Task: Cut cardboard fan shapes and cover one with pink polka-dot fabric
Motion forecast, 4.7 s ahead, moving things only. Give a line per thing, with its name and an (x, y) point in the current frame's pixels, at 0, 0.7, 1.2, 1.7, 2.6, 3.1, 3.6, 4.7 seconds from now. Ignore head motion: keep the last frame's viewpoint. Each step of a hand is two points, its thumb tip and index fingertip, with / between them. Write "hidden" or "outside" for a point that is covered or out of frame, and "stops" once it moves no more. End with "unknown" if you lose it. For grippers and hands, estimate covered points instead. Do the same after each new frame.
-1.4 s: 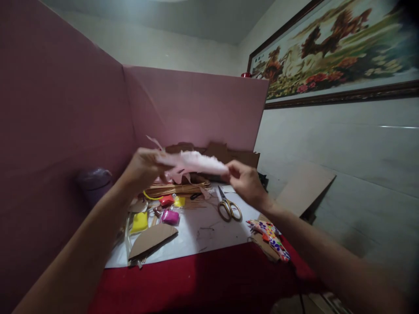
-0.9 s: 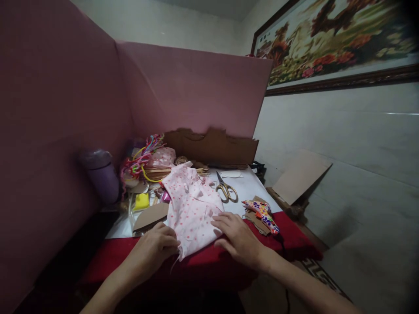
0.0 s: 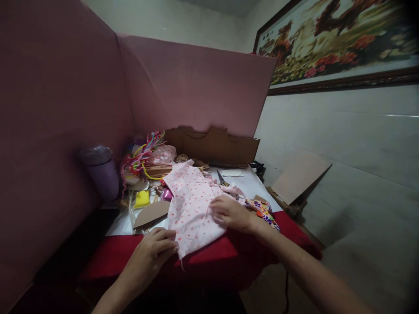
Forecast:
pink polka-dot fabric: (194, 208) (205, 214) (207, 221) (210, 221) (205, 193) (209, 144) (192, 208) (190, 221)
left hand: (176, 246)/(181, 252) (174, 223)/(183, 220) (181, 190)/(182, 188) (181, 188)/(184, 189) (183, 153)/(182, 152) (168, 130)/(167, 128) unknown
right hand: (218, 215)/(212, 210) (240, 239)/(245, 242) (239, 247)/(240, 248) (237, 244)/(239, 245) (243, 215)/(246, 221) (253, 118)/(257, 116) (229, 244)/(222, 247) (228, 261)/(217, 256)

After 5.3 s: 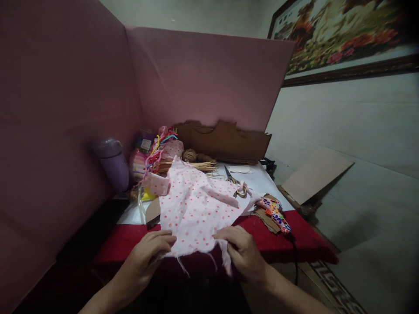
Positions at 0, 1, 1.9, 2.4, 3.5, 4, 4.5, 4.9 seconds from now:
pink polka-dot fabric: (195, 209) (198, 198) stops
cardboard semicircle with gray patch: (153, 210) (153, 210) (153, 210) (151, 209) (200, 236) (208, 251) (200, 217) (201, 221)
left hand: (166, 249)/(172, 249) (201, 239)/(206, 224) (157, 224)/(158, 213) (152, 208)/(151, 200) (182, 229)/(185, 224) (196, 259)/(205, 253) (172, 220)/(171, 215) (184, 229)/(189, 229)
right hand: (224, 238)/(218, 243) (220, 211)/(222, 211) (217, 257)/(217, 221) (209, 263)/(205, 227) (220, 245)/(210, 237) (211, 256)/(210, 241) (214, 209)/(215, 215) (214, 218)/(217, 219)

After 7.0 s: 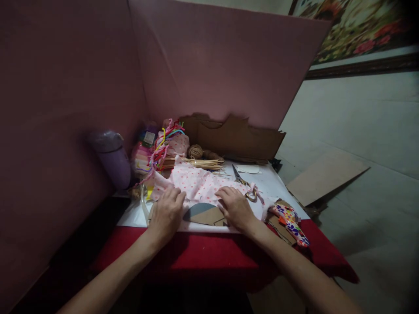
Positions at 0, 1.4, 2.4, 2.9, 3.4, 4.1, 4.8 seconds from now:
left hand: (184, 205)/(188, 201) (190, 222)/(197, 218) (188, 226)/(192, 225) (188, 225)/(193, 223) (190, 225)/(195, 222) (184, 224)/(192, 220) (184, 223)/(195, 225)
right hand: (220, 203)/(215, 200) (219, 224)/(217, 217) (218, 225)/(214, 222) (220, 226)/(213, 221) (225, 226)/(216, 224) (226, 224)/(216, 224) (229, 220)/(220, 220)

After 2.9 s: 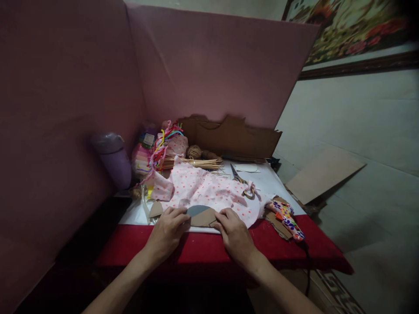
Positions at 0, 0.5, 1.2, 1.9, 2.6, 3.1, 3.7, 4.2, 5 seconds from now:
left hand: (188, 222)/(193, 221) (189, 222)/(194, 220) (184, 221)/(191, 217) (183, 220)/(194, 222) (187, 229)/(195, 222) (196, 236)/(203, 225) (202, 244)/(204, 226) (200, 219)/(202, 222) (202, 218)/(202, 224)
right hand: (218, 222)/(211, 218) (224, 222)/(215, 221) (224, 220)/(215, 221) (227, 216)/(219, 217) (206, 239)/(201, 217) (216, 229)/(207, 214) (211, 241)/(205, 224) (212, 241)/(205, 222) unknown

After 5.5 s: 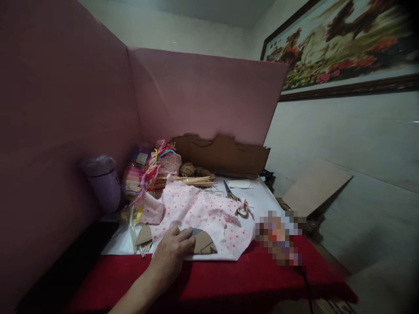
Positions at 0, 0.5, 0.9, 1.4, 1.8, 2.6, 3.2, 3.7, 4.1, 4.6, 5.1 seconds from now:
small black thread snips: hidden hidden hidden hidden (213, 179) (229, 291) (246, 312) outside (210, 305) (203, 279) (201, 281)
left hand: (195, 244)/(195, 249) (195, 245)/(198, 247) (194, 244)/(197, 248) (194, 246)/(198, 241) (194, 245)/(198, 244) outside/(234, 278) outside (176, 270)/(181, 264) (182, 261)/(189, 251) (184, 260)/(193, 261) (185, 258)/(188, 264)

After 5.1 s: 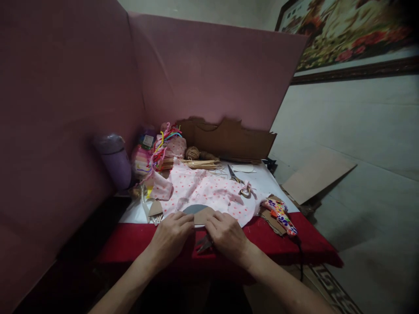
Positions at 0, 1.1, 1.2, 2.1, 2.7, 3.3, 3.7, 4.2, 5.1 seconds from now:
pink polka-dot fabric: (205, 194) (206, 191) (206, 190) (207, 191) (206, 193) (207, 195) (203, 209) stops
cardboard semicircle with gray patch: (198, 215) (201, 214) (202, 214) (201, 212) (199, 214) (200, 221) (201, 240) stops
small black thread snips: (206, 244) (212, 211) (213, 205) (210, 226) (214, 227) (221, 227) (230, 253) (233, 246) (212, 274)
left hand: (192, 226)/(195, 231) (191, 223)/(194, 219) (193, 222)/(198, 219) (193, 220)/(199, 221) (184, 223)/(191, 224) (185, 227)/(189, 232) (178, 253)/(188, 257) (180, 252)/(199, 256) (180, 254)/(200, 255)
right hand: (207, 225)/(207, 229) (210, 221)/(214, 217) (211, 221)/(214, 215) (209, 225)/(204, 224) (216, 224)/(211, 225) (218, 226)/(220, 229) (233, 251)/(225, 253) (239, 247)/(228, 247) (207, 257)/(203, 248)

